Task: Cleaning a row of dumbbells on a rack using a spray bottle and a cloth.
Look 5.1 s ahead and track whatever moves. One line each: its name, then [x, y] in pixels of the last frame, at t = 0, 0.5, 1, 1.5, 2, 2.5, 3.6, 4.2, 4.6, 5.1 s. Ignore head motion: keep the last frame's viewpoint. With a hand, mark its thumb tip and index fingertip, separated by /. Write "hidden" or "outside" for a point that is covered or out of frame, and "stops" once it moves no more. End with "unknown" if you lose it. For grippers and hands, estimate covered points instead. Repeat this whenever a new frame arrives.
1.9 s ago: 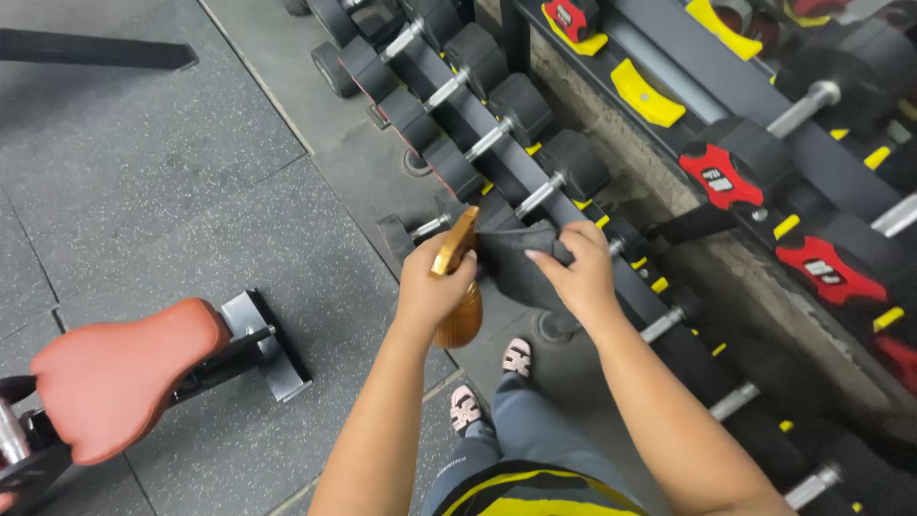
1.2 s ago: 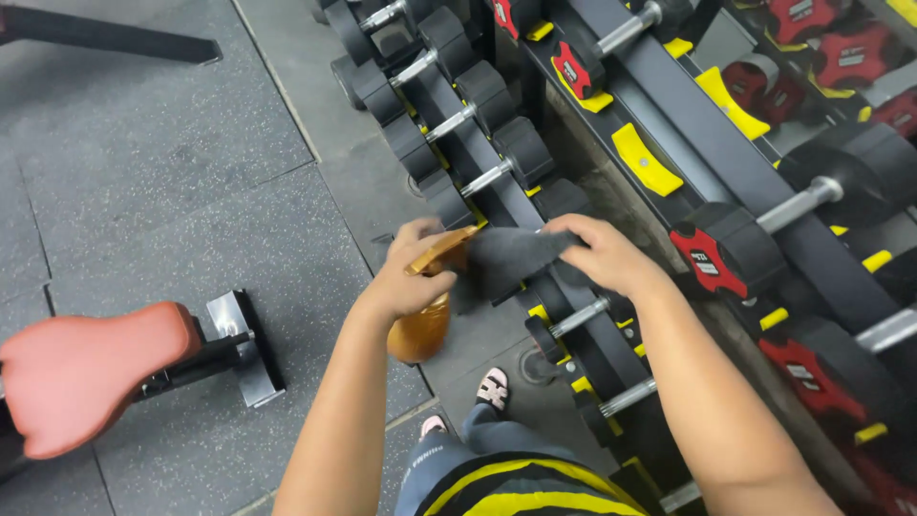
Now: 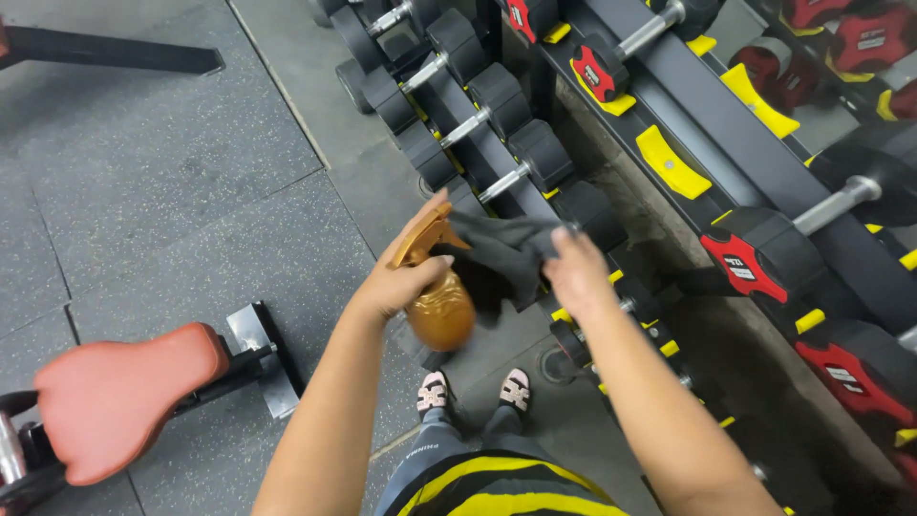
gold spray bottle: [437, 291] [396, 279] [367, 277] [419, 283] [424, 266] [435, 313] [453, 279] [450, 283] [445, 272] [440, 265]
dark gray cloth: [504, 258] [478, 252] [475, 229] [514, 247] [487, 221] [497, 185] [571, 237] [528, 245] [534, 239] [529, 230]
left hand: [448, 262]/[442, 195] [397, 252]/[401, 206] [374, 252]/[366, 206] [416, 267]/[421, 192] [417, 233]/[407, 164] [443, 286]/[462, 231] [460, 260]/[459, 226] [464, 273]/[461, 258] [473, 265]/[467, 260] [466, 257]/[464, 252]
right hand: [561, 232]/[555, 229] [523, 290]/[515, 214] [553, 234]/[559, 217] [567, 150]/[519, 141] [485, 155]/[489, 159] [519, 162]/[533, 128] [571, 240]/[578, 237] [518, 261]/[547, 247] [530, 252]/[539, 246] [523, 240]/[526, 243]

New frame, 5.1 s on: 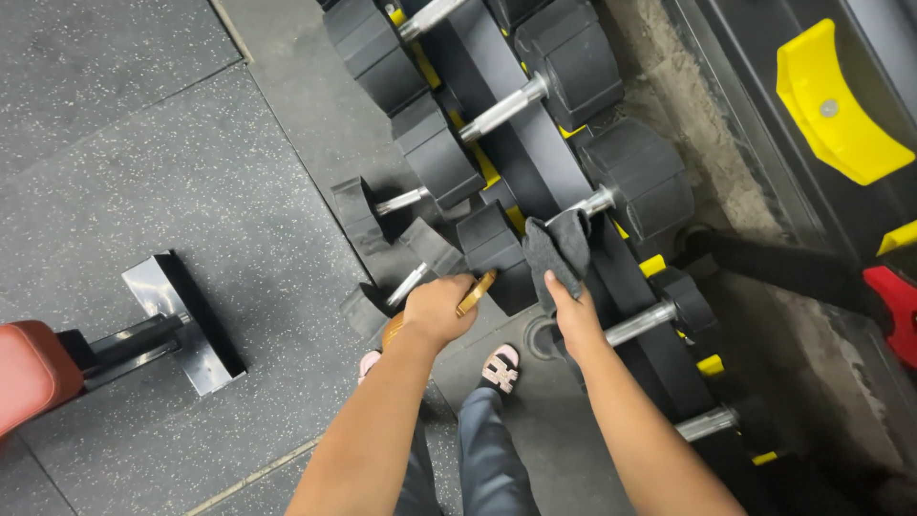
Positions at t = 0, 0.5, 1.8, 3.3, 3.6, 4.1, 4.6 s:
gold spray bottle: [434, 315] [402, 291] [397, 300] [390, 301] [392, 299] [404, 305] [485, 326]
dark gray cloth: [557, 255] [507, 243] [468, 189] [512, 284] [521, 328] [520, 286] [515, 213]
left hand: [472, 306]/[469, 295] [414, 282]/[393, 244] [411, 292]/[396, 260] [408, 293]/[394, 260] [410, 292]/[397, 259] [420, 298]/[407, 262] [500, 311]/[486, 248]
right hand: [549, 275]/[549, 267] [498, 274]/[484, 240] [478, 214]/[460, 172] [502, 320]/[502, 292] [530, 327]/[534, 335] [513, 276]/[524, 274] [517, 231]/[526, 212]

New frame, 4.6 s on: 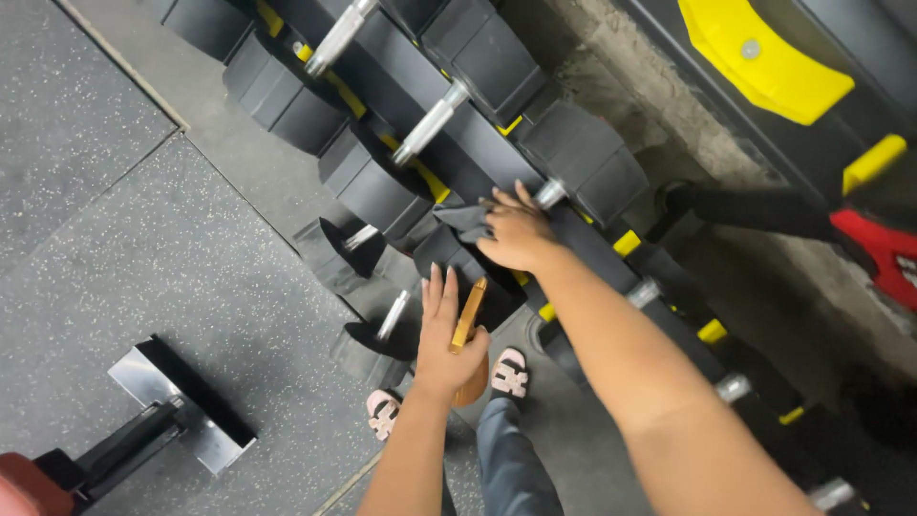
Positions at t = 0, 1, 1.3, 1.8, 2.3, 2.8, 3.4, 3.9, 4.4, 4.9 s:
gold spray bottle: [467, 351] [450, 359] [441, 356] [439, 354] [435, 353] [433, 350] [432, 353] [434, 351] [433, 348] [426, 320]
dark gray cloth: [477, 222] [444, 200] [471, 227] [517, 273] [519, 253] [554, 251] [523, 253] [510, 200] [508, 236] [497, 250]
left hand: [480, 332]/[450, 271] [457, 333]/[461, 282] [454, 331]/[451, 285] [454, 329]/[454, 277] [451, 326]/[455, 275] [451, 327]/[457, 277] [452, 330]/[458, 275] [453, 324]/[455, 270] [452, 320]/[453, 279] [445, 293]/[442, 258]
right hand: [482, 240]/[488, 218] [434, 209]/[447, 205] [479, 257]/[478, 247] [512, 276]/[520, 276] [510, 264]/[516, 258] [586, 233]/[561, 228] [519, 260]/[525, 248] [504, 210]/[502, 197] [545, 263]/[522, 253] [516, 296]/[501, 270]

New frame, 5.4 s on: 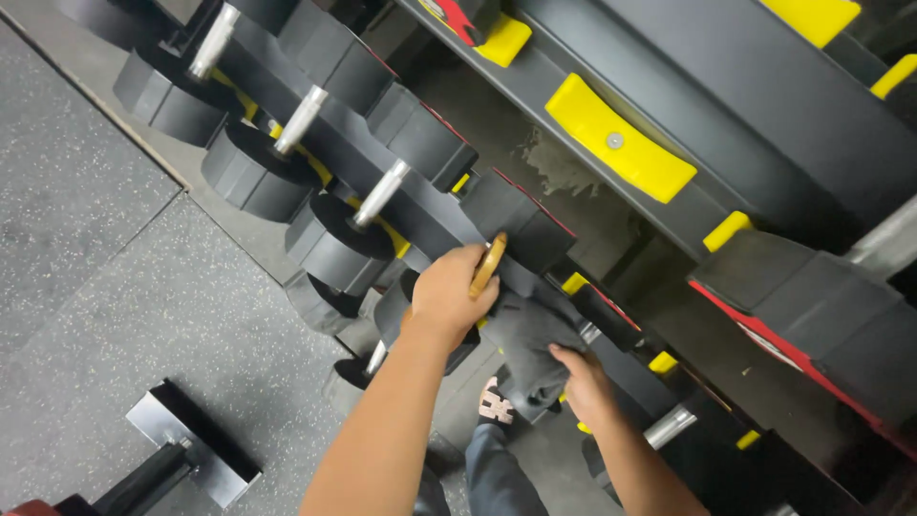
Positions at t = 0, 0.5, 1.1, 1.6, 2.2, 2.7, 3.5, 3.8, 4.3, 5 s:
gold spray bottle: [461, 294] [493, 308] [484, 323] [468, 340] [433, 337] [368, 294] [369, 290] stops
dark gray cloth: [530, 348] [579, 320] [514, 219] [500, 195] [518, 177] [477, 178] [520, 206] [539, 226] [520, 243] [514, 208]
left hand: [495, 282]/[487, 260] [511, 280]/[496, 267] [501, 305]/[481, 269] [462, 307]/[435, 278] [442, 299]/[419, 267] [383, 278]/[352, 230] [386, 272]/[366, 224] [393, 271]/[373, 220] [393, 265]/[375, 219] [388, 268]/[362, 224]
right hand: [554, 350]/[544, 341] [600, 334]/[592, 322] [525, 273]/[524, 250] [491, 258]/[485, 214] [484, 195]/[491, 160] [465, 202]/[462, 179] [489, 245]/[494, 207] [509, 263]/[537, 235] [486, 267]/[509, 248] [483, 245]/[499, 222]

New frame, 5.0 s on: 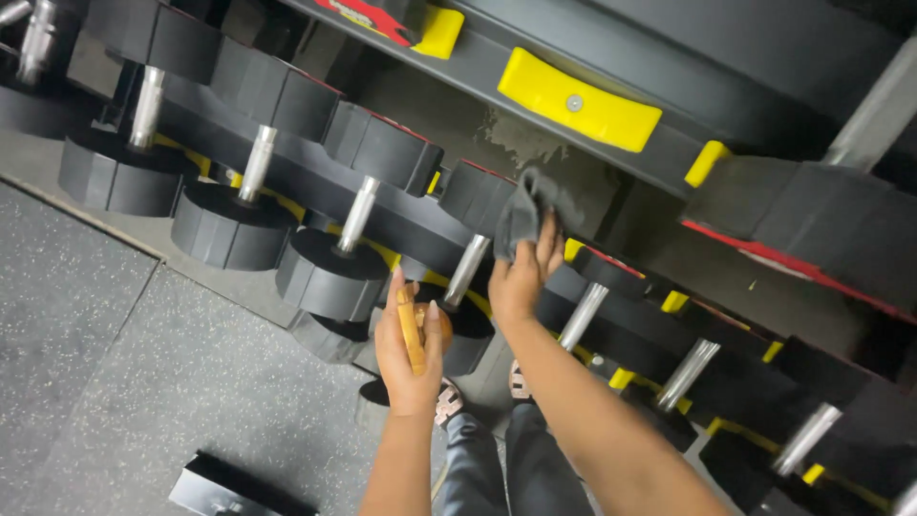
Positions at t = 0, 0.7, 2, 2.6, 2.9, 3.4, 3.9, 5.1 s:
gold spray bottle: [423, 330] [423, 344] [411, 371] [415, 368] [381, 394] [355, 396] [349, 395] [326, 353]
dark gray cloth: [530, 215] [532, 224] [441, 183] [476, 164] [502, 171] [511, 296] [520, 283] [487, 274]
left hand: [434, 309]/[398, 272] [438, 321]/[403, 286] [416, 343]/[386, 321] [423, 344]/[396, 319] [389, 364]/[362, 342] [362, 370]/[340, 351] [362, 369]/[342, 350] [346, 338]/[311, 303]
right hand: [508, 257]/[520, 233] [503, 248]/[515, 238] [444, 195]/[438, 182] [490, 176]/[492, 158] [494, 172]/[505, 165] [517, 323]/[516, 287] [513, 313]/[520, 278] [493, 305]/[500, 287]

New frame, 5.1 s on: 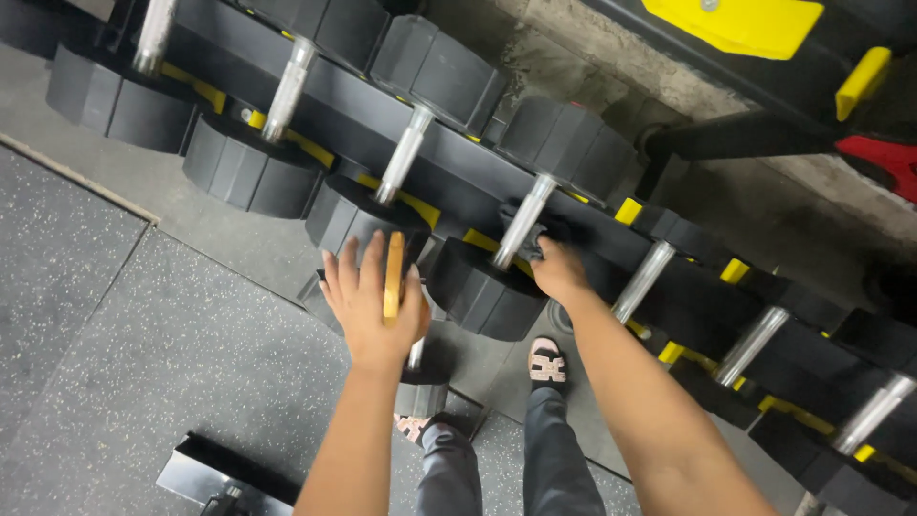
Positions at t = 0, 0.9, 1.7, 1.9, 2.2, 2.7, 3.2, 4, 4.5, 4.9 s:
gold spray bottle: [394, 290] [389, 291] [364, 309] [364, 311] [373, 312] [370, 313] [378, 310] [482, 218] [494, 209] [497, 212]
dark gray cloth: [532, 232] [467, 179] [446, 174] [476, 187] [527, 211] [509, 177] [491, 208] [601, 167] [590, 163] [588, 162]
left hand: [414, 274]/[379, 235] [406, 292]/[369, 231] [403, 303]/[375, 233] [404, 305]/[378, 236] [411, 303]/[387, 235] [418, 301]/[388, 229] [421, 297]/[389, 228] [493, 166]/[478, 156] [492, 152]/[470, 161] [503, 153]/[474, 163]
right hand: [538, 263]/[544, 247] [463, 208]/[451, 191] [452, 214]/[443, 184] [475, 218]/[472, 205] [517, 230]/[524, 234] [516, 194]/[522, 181] [507, 247]/[491, 217] [618, 186]/[615, 170] [609, 179]/[605, 166] [605, 177]/[601, 163]

